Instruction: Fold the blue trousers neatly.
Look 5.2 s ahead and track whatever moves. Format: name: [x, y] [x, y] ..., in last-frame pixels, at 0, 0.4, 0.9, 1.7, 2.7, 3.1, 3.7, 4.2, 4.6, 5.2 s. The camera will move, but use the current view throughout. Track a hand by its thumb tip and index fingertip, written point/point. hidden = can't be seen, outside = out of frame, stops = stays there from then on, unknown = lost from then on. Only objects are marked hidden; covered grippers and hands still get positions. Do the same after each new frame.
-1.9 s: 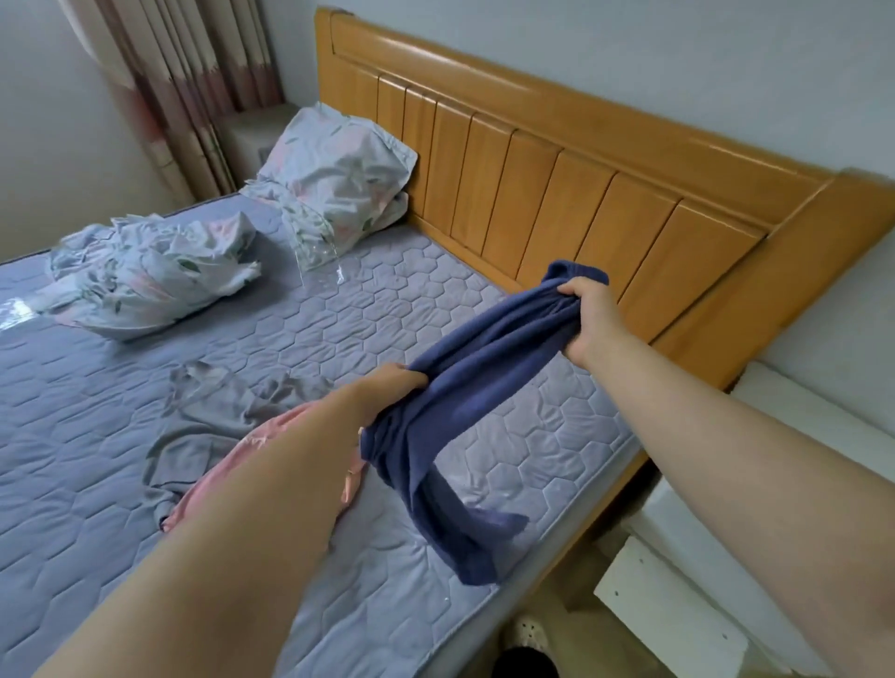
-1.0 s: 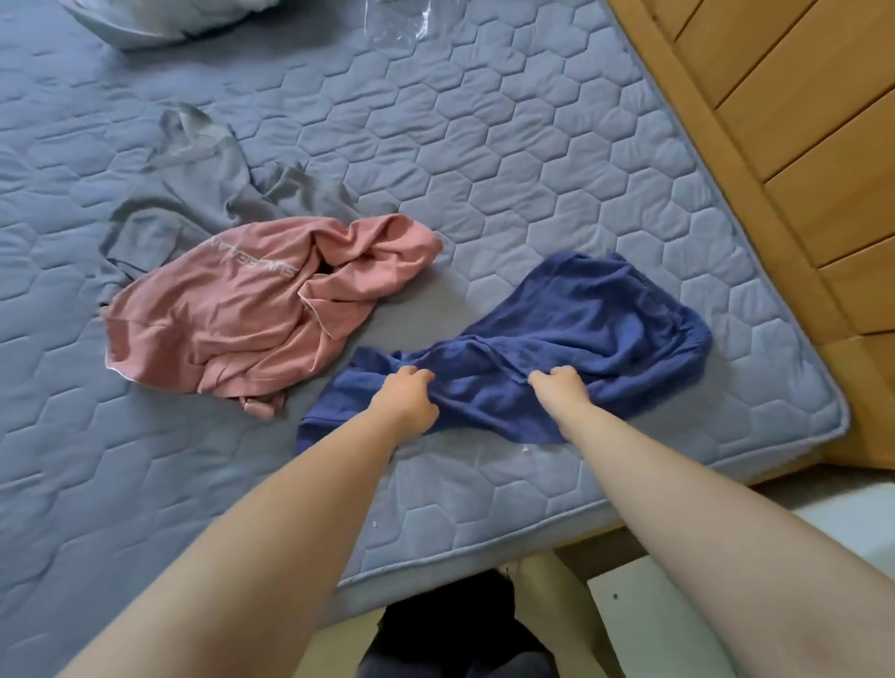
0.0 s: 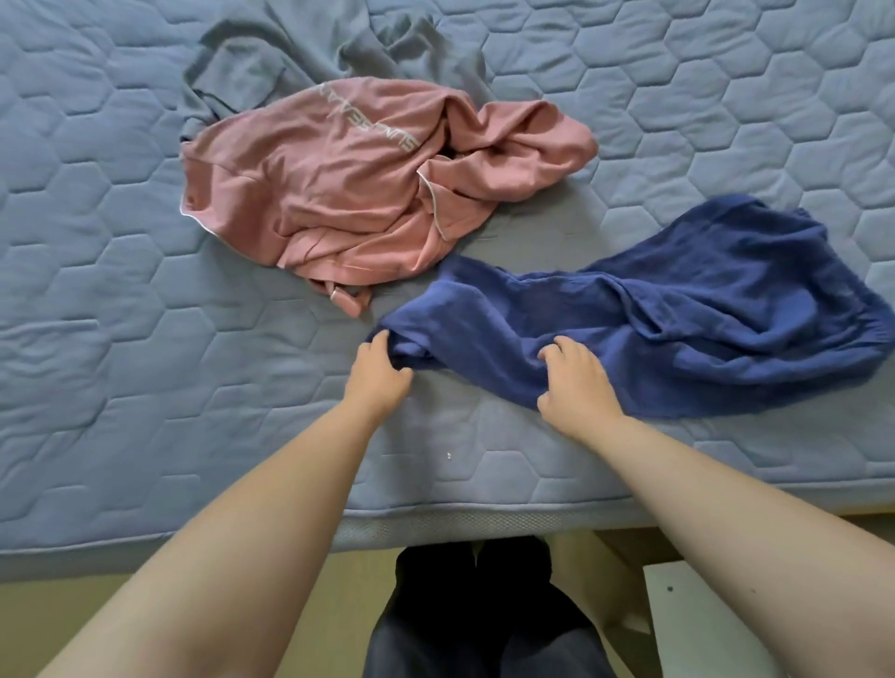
blue trousers: [636, 319] [623, 331] [594, 344] [612, 373] [580, 377] [545, 343] [561, 342] [539, 347] [590, 368] [669, 330]
left hand: [404, 365]/[392, 339] [397, 322]/[403, 313] [357, 425]/[384, 425] [360, 457]/[348, 437] [362, 419]/[360, 382] [364, 369]/[372, 368] [290, 385]/[297, 374] [442, 377]/[452, 354] [593, 296]/[596, 275] [657, 200]/[647, 204]
right hand: [546, 388]/[546, 361] [480, 364]/[472, 369] [460, 426]/[481, 445] [548, 435]/[523, 420] [461, 387]/[473, 356] [468, 332]/[462, 326] [457, 369]/[437, 339] [552, 366]/[549, 345] [713, 260]/[732, 232] [820, 166]/[828, 175]

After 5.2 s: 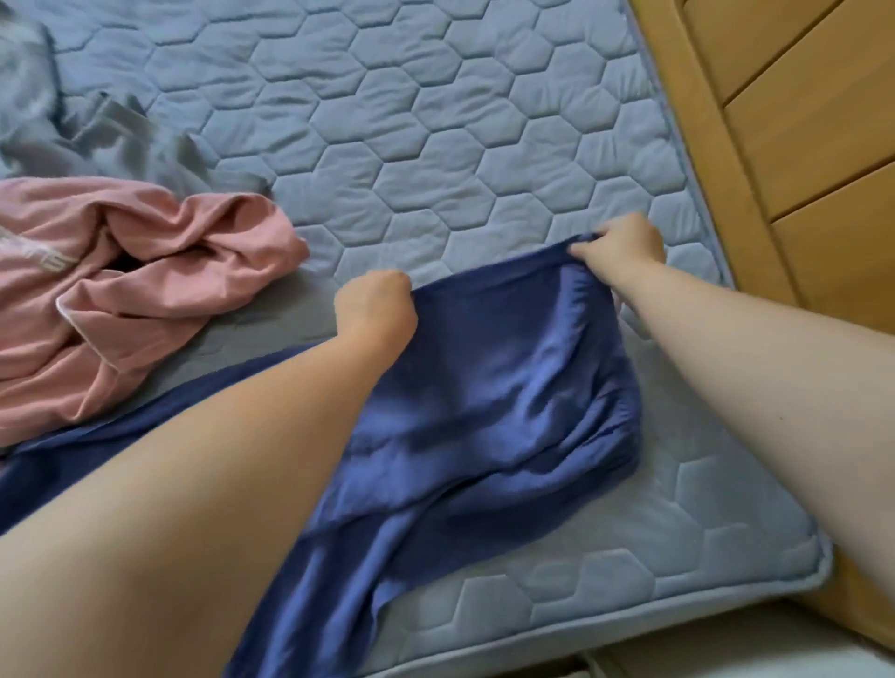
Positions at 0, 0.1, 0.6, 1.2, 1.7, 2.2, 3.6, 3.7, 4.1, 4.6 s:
blue trousers: [434, 440] [431, 414] [330, 403] [350, 451] [354, 474] [334, 476] [224, 479] [218, 474] [196, 452] [75, 491]
left hand: [396, 294]/[397, 295] [398, 234]/[402, 233] [513, 397]/[501, 392] [550, 536]/[532, 502] [447, 636]/[471, 545] outside/[220, 626] outside outside outside outside
right hand: [569, 244]/[585, 249] [587, 191]/[598, 203] [558, 355]/[576, 369] [655, 423]/[682, 447] [634, 534]/[675, 543] outside/[301, 618] [166, 408]/[174, 407] [161, 384]/[171, 365] [97, 475]/[104, 421] [46, 533]/[9, 563]

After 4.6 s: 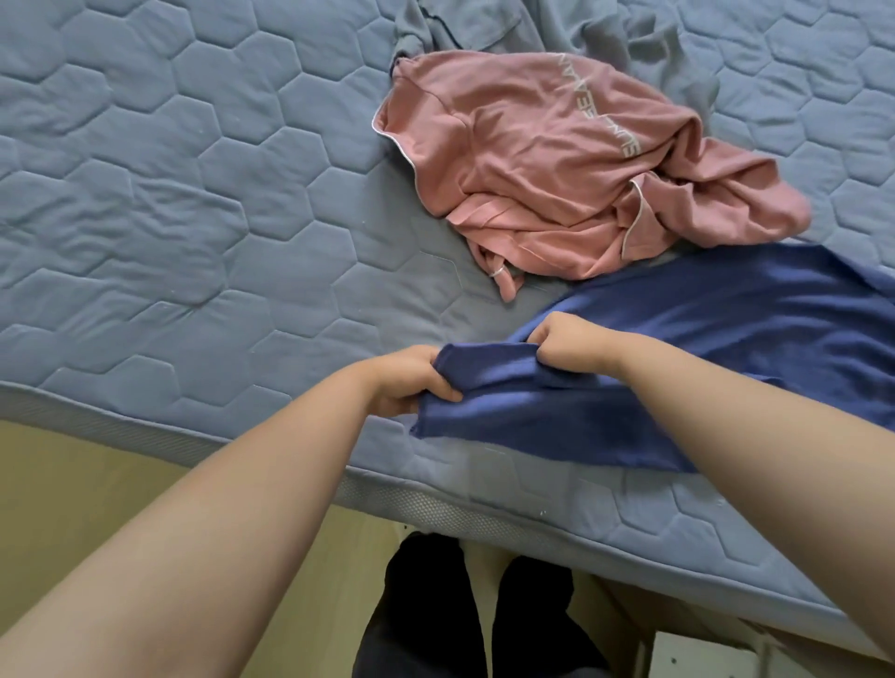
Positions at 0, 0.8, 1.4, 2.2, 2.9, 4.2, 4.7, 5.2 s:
blue trousers: [685, 343] [669, 344] [695, 341] [714, 359] [819, 377] [786, 397] [781, 393] [740, 372]
left hand: [460, 406]/[476, 386] [473, 351]/[472, 321] [445, 312]/[451, 286] [776, 417]/[790, 399] [847, 304]/[831, 314] [755, 342]/[748, 335] [761, 313]/[768, 295] [832, 444]/[850, 412]
right hand: [557, 354]/[552, 364] [509, 344]/[510, 356] [586, 312]/[595, 288] outside outside [876, 371]/[850, 357] [894, 352]/outside outside

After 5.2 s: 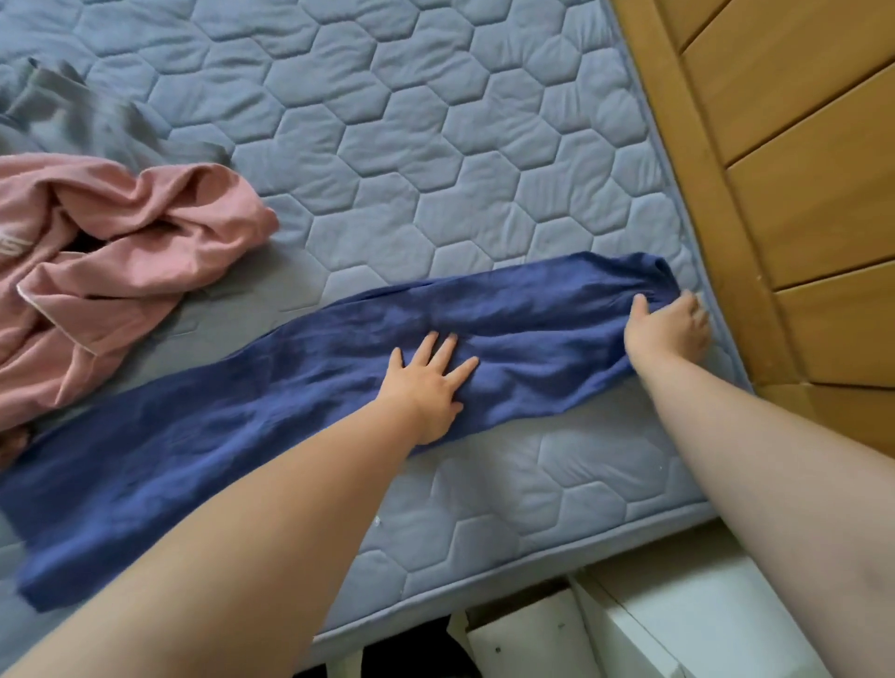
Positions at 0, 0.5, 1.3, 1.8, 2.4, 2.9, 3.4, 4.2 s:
blue trousers: [357, 370] [367, 355] hidden hidden hidden hidden hidden hidden
left hand: [462, 395]/[473, 350] [490, 350]/[495, 279] unknown
right hand: [642, 296]/[685, 296] [610, 287]/[624, 275] unknown

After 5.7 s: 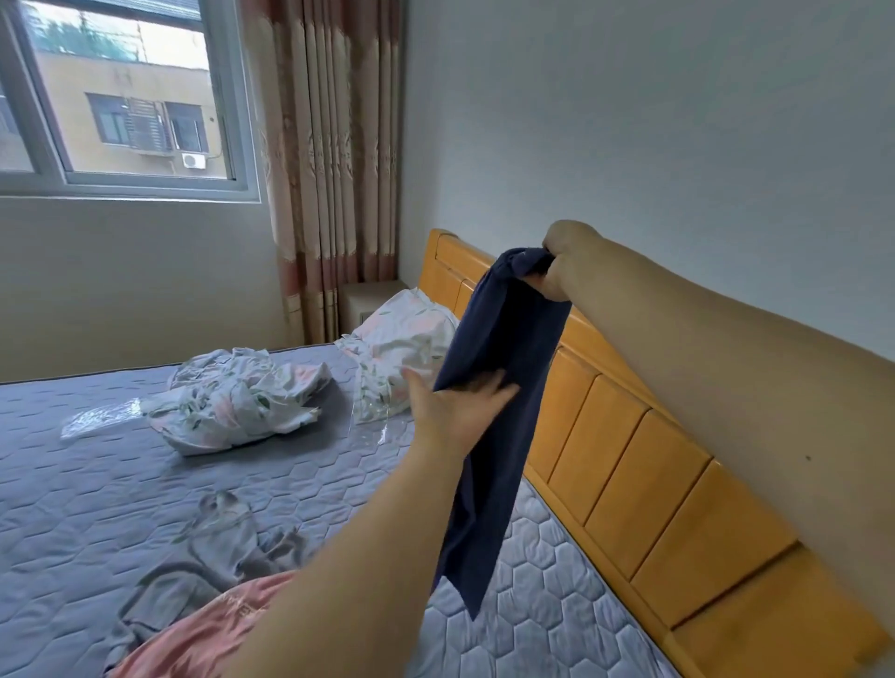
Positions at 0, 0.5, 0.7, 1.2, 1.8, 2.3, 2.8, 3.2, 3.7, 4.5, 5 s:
blue trousers: [496, 412] [517, 481] [523, 502] [536, 543] [533, 644] [545, 654] [533, 647] outside [525, 661] [510, 650] [522, 666]

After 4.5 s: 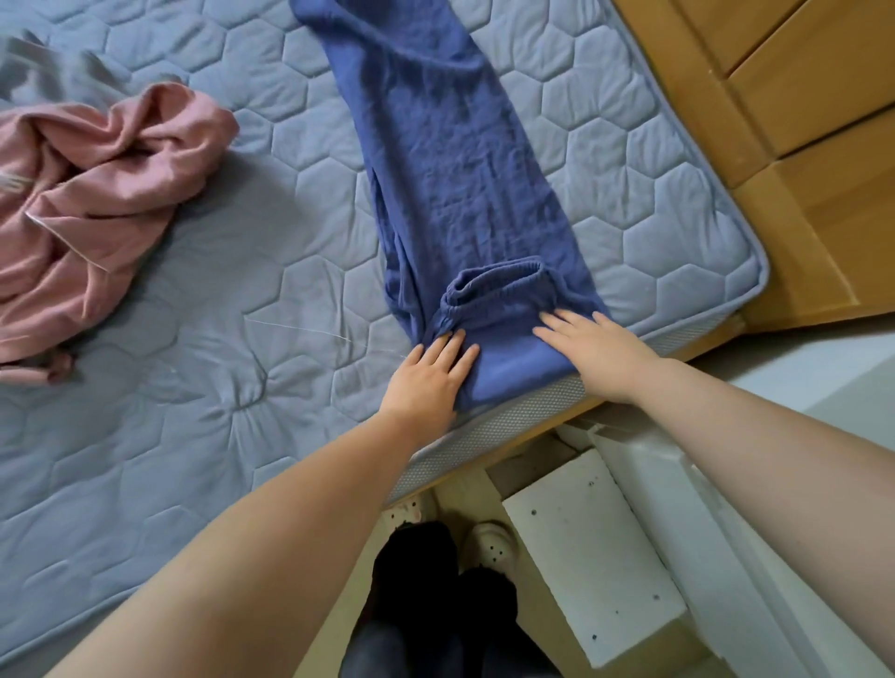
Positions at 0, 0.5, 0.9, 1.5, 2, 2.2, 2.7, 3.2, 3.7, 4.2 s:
blue trousers: [461, 210] [475, 229] [481, 280] [456, 237] [459, 233] [458, 237] [461, 239] [468, 333] [441, 263] [432, 261]
left hand: [462, 393]/[475, 336] [444, 420]/[459, 417] [414, 403]/[441, 413] [445, 397]/[449, 327] [395, 380]/[417, 330] [388, 404]/[425, 353] [439, 370]/[461, 328] [432, 414]/[447, 419] [345, 233]/[346, 167] [375, 339]/[381, 293]
right hand: [583, 354]/[535, 320] [589, 387]/[573, 394] [589, 370]/[579, 378] [508, 377]/[489, 314] [574, 331]/[569, 319] [565, 332]/[540, 293] [532, 343]/[510, 322] [568, 393]/[558, 392] [495, 198]/[487, 147] [514, 292]/[519, 232]

